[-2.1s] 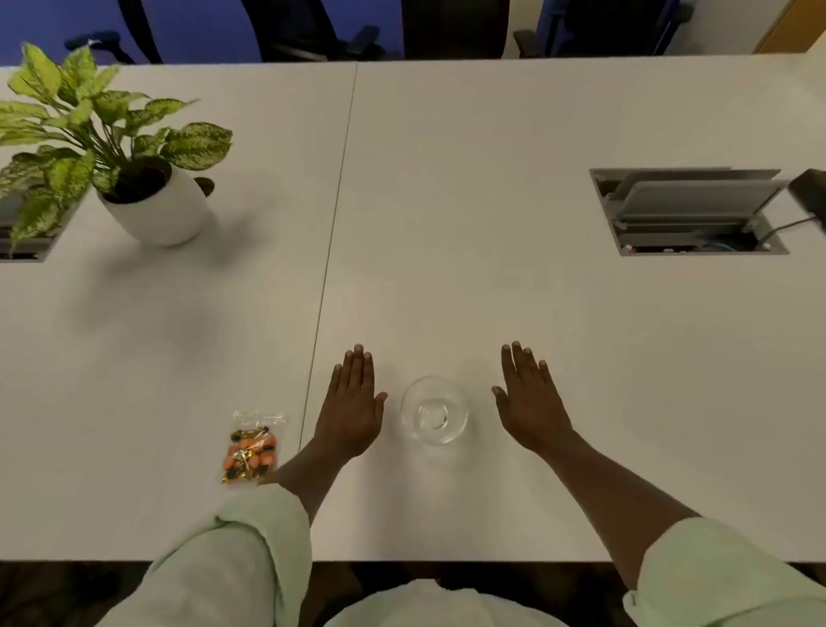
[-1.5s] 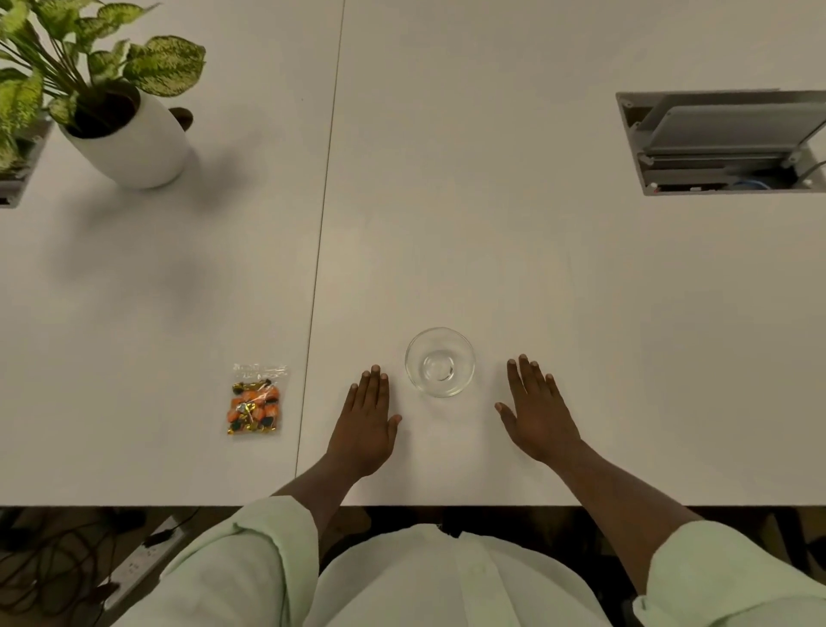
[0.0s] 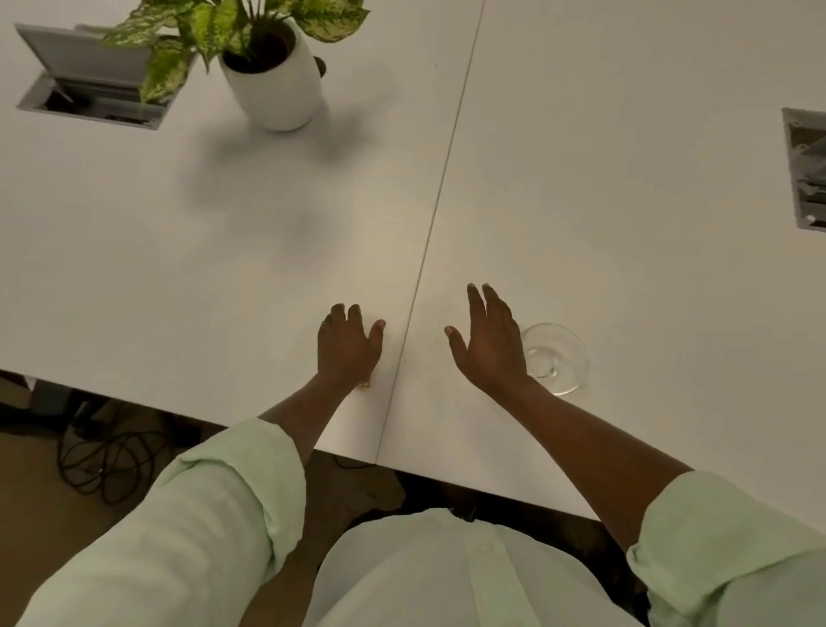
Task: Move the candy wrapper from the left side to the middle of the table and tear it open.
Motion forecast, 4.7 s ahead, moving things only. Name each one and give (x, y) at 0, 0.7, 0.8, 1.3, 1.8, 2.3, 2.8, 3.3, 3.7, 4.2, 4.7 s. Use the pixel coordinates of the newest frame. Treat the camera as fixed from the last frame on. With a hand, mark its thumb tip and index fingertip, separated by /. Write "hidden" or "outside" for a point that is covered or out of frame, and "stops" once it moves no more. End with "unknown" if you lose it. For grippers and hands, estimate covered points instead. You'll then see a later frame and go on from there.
clear plastic candy bag: (364, 383) (354, 350) (355, 351) (374, 366) (420, 365) (455, 365) (476, 374) (479, 365) (474, 365) (465, 358) (455, 360)
orange and gold wrapped candies: hidden (358, 358) (359, 358) (379, 373) (423, 369) (452, 373) (472, 369) (472, 360) (469, 358) (462, 354) (455, 357)
left hand: (378, 325)/(353, 315) (353, 355)/(335, 359) (355, 354)/(340, 359) (370, 365)/(358, 359) (403, 347)/(408, 353) (448, 366)/(445, 374) (478, 379)/(474, 387) (483, 375)/(474, 382) (477, 373)/(467, 373) (469, 373)/(460, 375) (456, 366)/(453, 376)
right hand: (453, 328)/(476, 288) (381, 334)/(404, 330) (381, 332)/(395, 340) (397, 343)/(396, 349) (444, 351)/(442, 355) (477, 352)/(479, 353) (490, 370)/(484, 375) (483, 362)/(483, 369) (484, 361)/(485, 372) (466, 354)/(472, 368) (465, 352)/(466, 363)

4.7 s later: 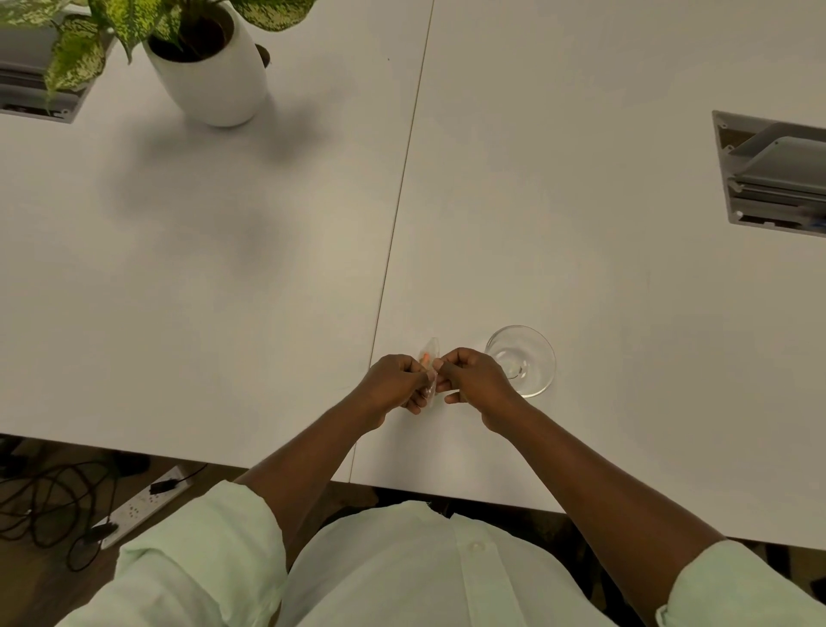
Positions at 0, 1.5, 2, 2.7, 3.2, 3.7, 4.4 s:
clear plastic candy bag: (429, 372) (425, 365) (427, 363) (430, 357) (432, 361) stops
right hand: (436, 361)/(438, 372) (429, 365)/(428, 386) (440, 371)/(434, 381) (442, 369)/(437, 389) (443, 375)/(437, 393) (442, 370)/(443, 392) (441, 369)/(437, 397)

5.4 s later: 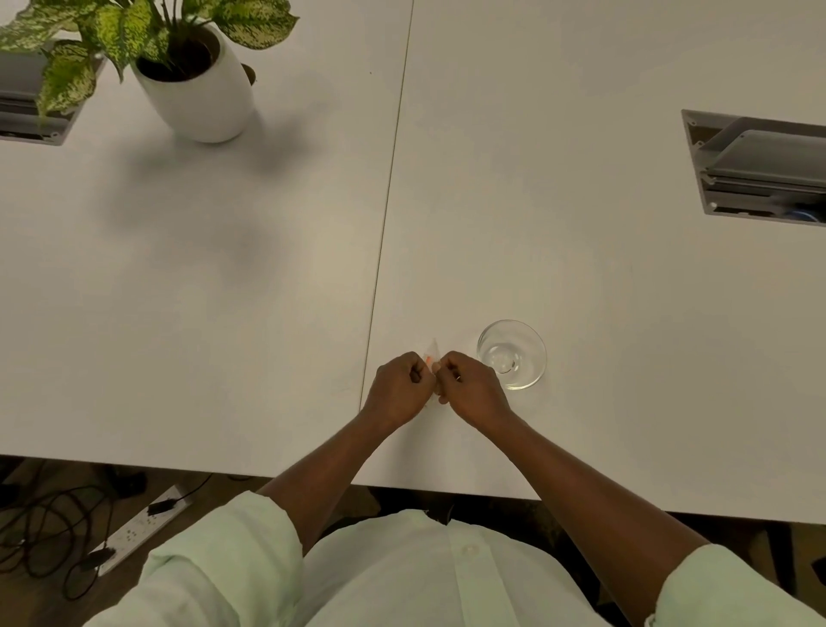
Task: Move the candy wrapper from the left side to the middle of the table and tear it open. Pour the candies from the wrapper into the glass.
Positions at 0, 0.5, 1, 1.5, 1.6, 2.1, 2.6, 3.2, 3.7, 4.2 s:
clear plastic candy bag: (432, 363) (432, 374) (433, 375) (429, 376) (433, 376) (462, 407) (486, 385) (496, 378) (494, 376) (493, 366)
orange and gold wrapped candies: (430, 363) (430, 374) (433, 377) (424, 379) (426, 379) (460, 412) (480, 386) (488, 379) (485, 377) (487, 367)
left hand: (430, 369)/(424, 381) (400, 367)/(402, 372) (423, 366)/(419, 375) (412, 366)/(406, 373) (416, 366)/(411, 373) (423, 347)/(426, 364) (453, 386)/(462, 391) (455, 386)/(465, 389) (448, 378)/(458, 381) (443, 369)/(453, 369)
right hand: (440, 365)/(442, 381) (453, 365)/(454, 380) (444, 360)/(450, 366) (432, 388)/(437, 374) (426, 406)/(430, 381) (472, 375)/(469, 395) (527, 357)/(512, 373) (545, 364)/(534, 377) (538, 354)/(532, 372) (533, 348)/(528, 365)

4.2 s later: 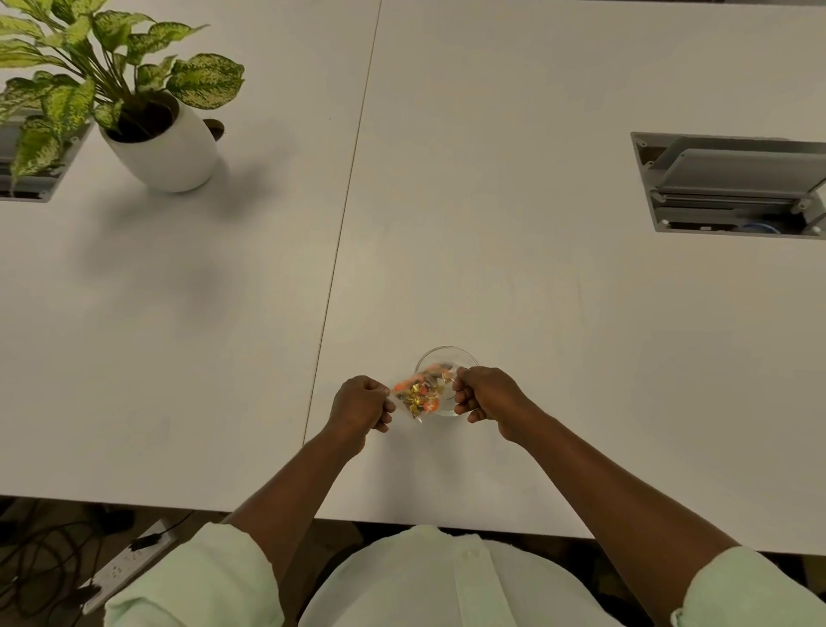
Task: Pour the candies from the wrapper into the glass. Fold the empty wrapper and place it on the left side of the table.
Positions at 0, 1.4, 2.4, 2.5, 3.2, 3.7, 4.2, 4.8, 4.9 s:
clear plastic candy bag: (423, 393) (426, 385) (425, 385) (425, 385) (419, 401) (395, 391) (326, 381) (290, 391) (291, 393)
orange and gold wrapped candies: (422, 394) (435, 382) (445, 379) stops
left hand: (376, 398)/(386, 397) (379, 382)/(390, 383) (383, 377)/(391, 381) (382, 376)/(391, 379) (371, 385)/(379, 391) (365, 387)/(359, 391) (296, 401)/(294, 397) (245, 406)/(248, 409) (244, 406)/(245, 411)
right hand: (462, 374)/(455, 391) (467, 366)/(454, 379) (468, 373)/(457, 389) (467, 374)/(457, 390) (451, 369)/(454, 391) (417, 377)/(420, 363) (326, 396)/(333, 396) (296, 400)/(298, 414) (294, 399)/(302, 415)

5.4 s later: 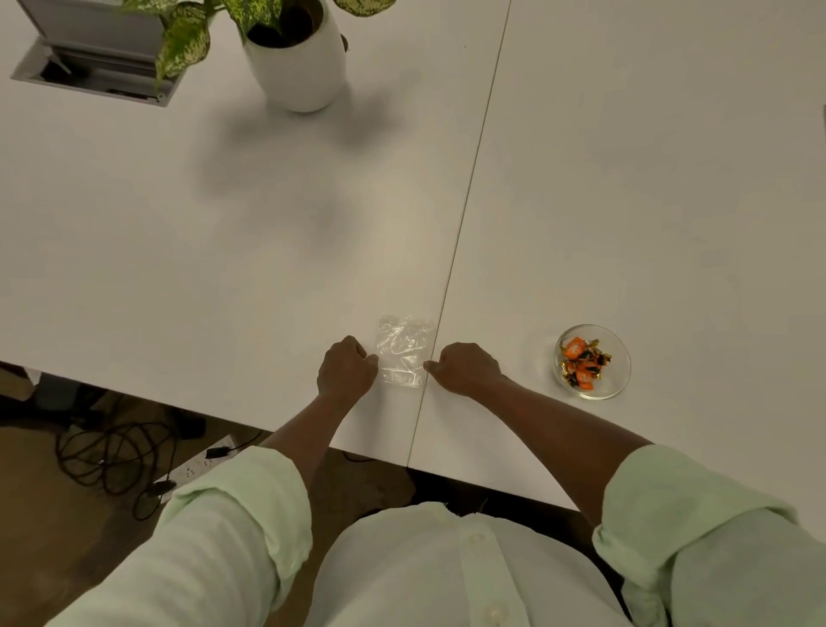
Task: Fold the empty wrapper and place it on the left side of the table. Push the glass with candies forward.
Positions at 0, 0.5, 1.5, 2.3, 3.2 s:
clear glass bowl: (592, 361) (592, 361) (589, 361) (624, 227) (621, 131)
clear plastic candy bag: (403, 352) (382, 347) (382, 347) hidden hidden
orange and gold wrapped candies: (583, 362) (583, 362) (584, 364) (616, 233) (614, 139)
left hand: (373, 357)/(364, 359) (453, 333)/(441, 336) (560, 361)/(542, 372) (593, 228)/(573, 242) (590, 136)/(578, 149)
right hand: (426, 360)/(446, 370) (485, 336)/(498, 352) (619, 380)/(614, 403) (659, 238)/(648, 260) (648, 138)/(640, 161)

